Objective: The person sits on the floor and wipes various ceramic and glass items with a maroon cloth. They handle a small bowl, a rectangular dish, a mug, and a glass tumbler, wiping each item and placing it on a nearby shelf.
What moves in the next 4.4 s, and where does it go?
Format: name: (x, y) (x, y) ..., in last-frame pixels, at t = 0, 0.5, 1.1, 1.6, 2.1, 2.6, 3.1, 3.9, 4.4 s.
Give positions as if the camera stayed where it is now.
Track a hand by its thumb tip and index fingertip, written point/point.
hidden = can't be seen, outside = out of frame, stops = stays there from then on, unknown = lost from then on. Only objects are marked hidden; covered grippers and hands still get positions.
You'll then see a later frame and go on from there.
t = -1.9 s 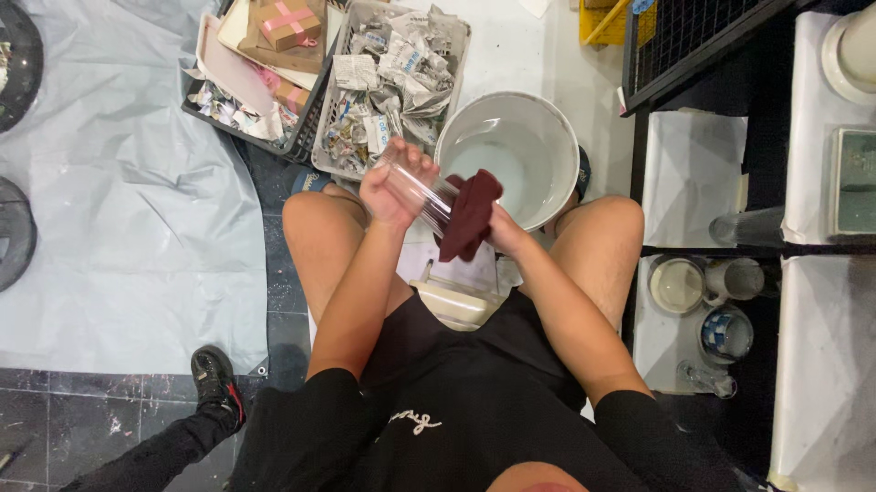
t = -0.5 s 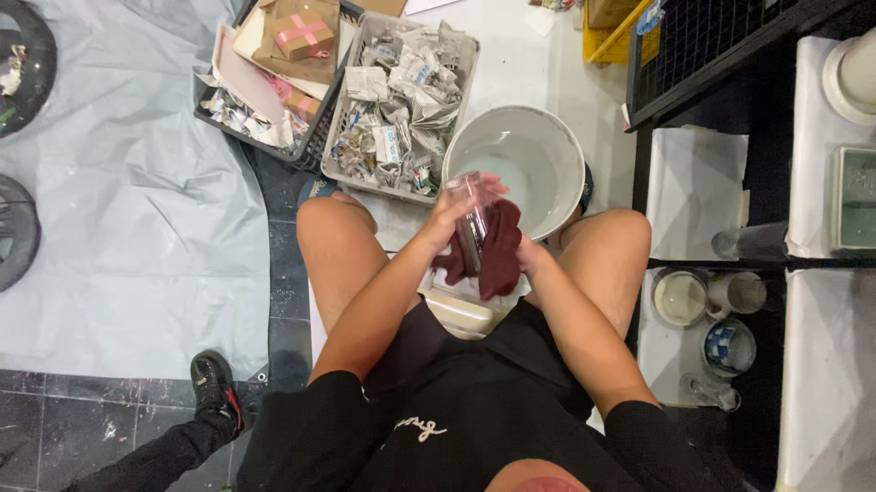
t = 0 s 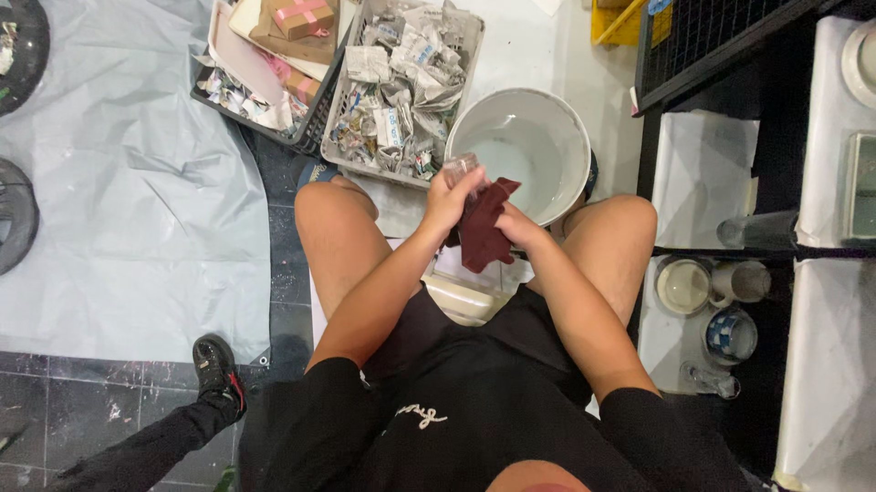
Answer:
tall clear glass tumbler: (465, 184) (426, 169) (461, 195) (453, 185) (448, 200) (447, 180) (439, 184) (436, 180) (467, 185)
maroon cloth: (485, 225) (472, 205) (494, 213) (508, 192) (483, 213) (503, 205) (471, 226) (487, 216) (489, 223)
left hand: (478, 173)/(478, 169) (413, 148)/(417, 137) (417, 151)/(441, 145) (393, 146)/(433, 143) (400, 160)/(413, 147) (426, 147)/(436, 138) (421, 153)/(430, 143) (431, 152)/(430, 141) (492, 198)/(478, 170)
right hand: (483, 221)/(472, 200) (475, 214)/(472, 193) (471, 217)/(475, 189) (486, 189)/(473, 157) (460, 212)/(458, 202) (466, 217)/(468, 199) (457, 206)/(459, 198) (455, 222)/(452, 185) (463, 228)/(464, 204)

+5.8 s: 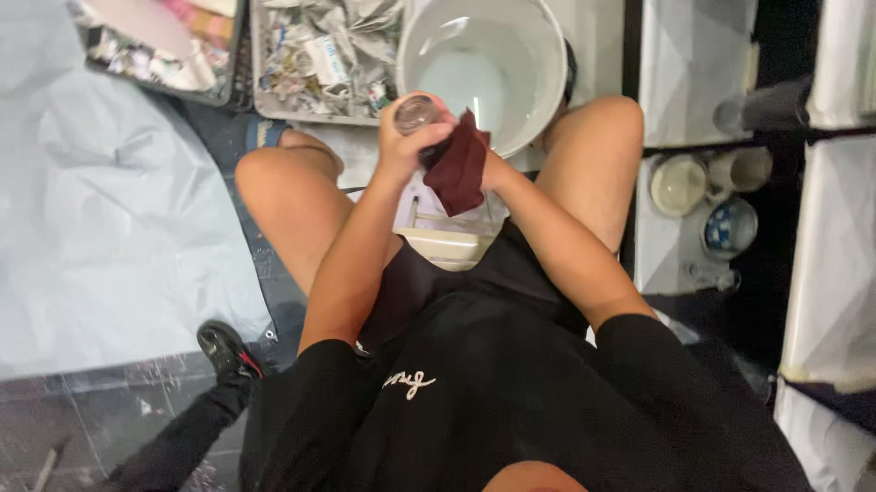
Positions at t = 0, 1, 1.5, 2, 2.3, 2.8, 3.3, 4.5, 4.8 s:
tall clear glass tumbler: (420, 123) (485, 125) (489, 156) (495, 141) (488, 128) (616, 94) (649, 114) hidden hidden
maroon cloth: (458, 165) (551, 117) (535, 143) (541, 131) (608, 145) (598, 224) (609, 204) (580, 320) (567, 307)
left hand: (444, 126)/(440, 110) (421, 107)/(454, 111) (452, 171)/(473, 160) (472, 176)/(478, 110) (498, 151)/(492, 97) (617, 116)/(617, 72) (648, 132)/(661, 81) (614, 214)/(615, 202) (634, 226)/(622, 204)
right hand: (437, 172)/(428, 152) (531, 111)/(526, 85) (508, 122)/(516, 98) (514, 116)/(517, 82) (556, 132)/(577, 80) (549, 222)/(563, 191) (563, 183)/(587, 148) (553, 278)/(562, 256) (548, 289)/(555, 269)

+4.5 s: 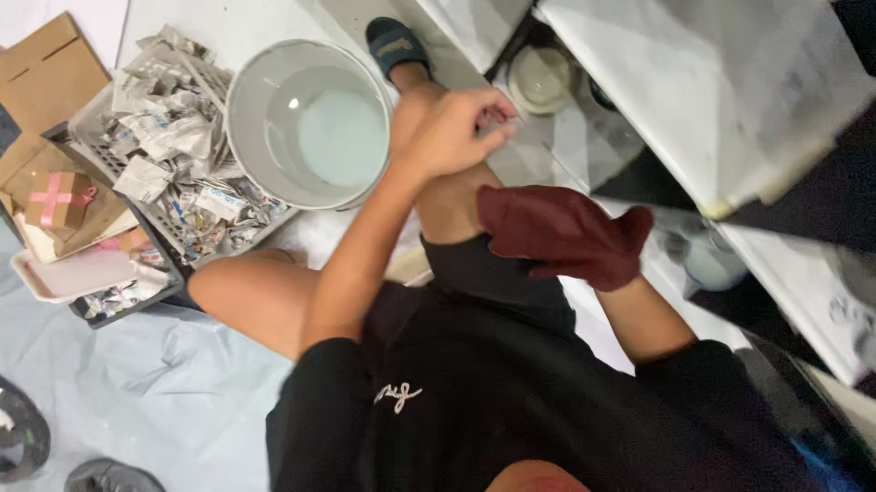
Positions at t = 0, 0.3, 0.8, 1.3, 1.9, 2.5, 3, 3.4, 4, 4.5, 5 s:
maroon cloth: (564, 235) (551, 226) (566, 216) (576, 214) (533, 207) (392, 143) (358, 165) (344, 181) (365, 196) (331, 212) (335, 220)
small cream ceramic bowl: (539, 78) (539, 78) (548, 65) (549, 99) (383, 93) (207, 112) (282, 180) (301, 228) (333, 237) (283, 252) (312, 242)
left hand: (498, 133)/(494, 117) (554, 102)/(534, 85) (536, 80)/(520, 65) (525, 101)/(510, 99) (371, 113)/(370, 80) (258, 130)/(224, 100) (299, 167)/(308, 159) (313, 175)/(334, 175) (281, 149)/(310, 128) (268, 168)/(289, 150) (272, 151)/(313, 154)
right hand: (510, 218)/(507, 190) (519, 226)/(516, 201) (553, 225)/(562, 195) (559, 216)/(567, 187) (499, 202)/(477, 190) (363, 118)/(354, 127) (331, 194)/(324, 169) (332, 219)/(310, 198) (332, 229)/(282, 203) (303, 250)/(262, 225) (322, 249)/(267, 231)

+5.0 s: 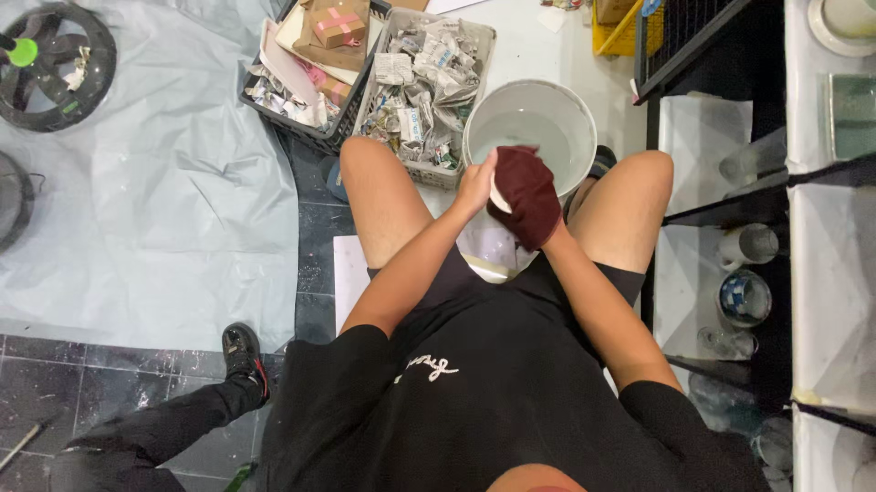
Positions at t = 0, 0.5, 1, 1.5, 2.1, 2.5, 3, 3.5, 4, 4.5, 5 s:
small cream ceramic bowl: (504, 189) (503, 161) (515, 180) (507, 169) (506, 187) (496, 176) (508, 180) (501, 174) (492, 161) (497, 185) (494, 181)
left hand: (494, 152)/(498, 180) (474, 138)/(491, 157) (498, 152)/(501, 175) (502, 149)/(512, 156) (497, 164)/(506, 172) (473, 152)/(493, 172) (498, 160)/(493, 180) (482, 152)/(502, 164) (466, 143)/(481, 154) (483, 151)/(496, 174) (479, 143)/(503, 154)
right hand: (488, 204)/(497, 158) (497, 193)/(502, 163) (496, 198)/(510, 160) (490, 196)/(505, 150) (486, 216)/(513, 154) (480, 208)/(489, 168) (485, 208)/(506, 160) (484, 211)/(483, 183) (484, 192)/(504, 133) (485, 201)/(489, 165) (488, 200)/(486, 176)

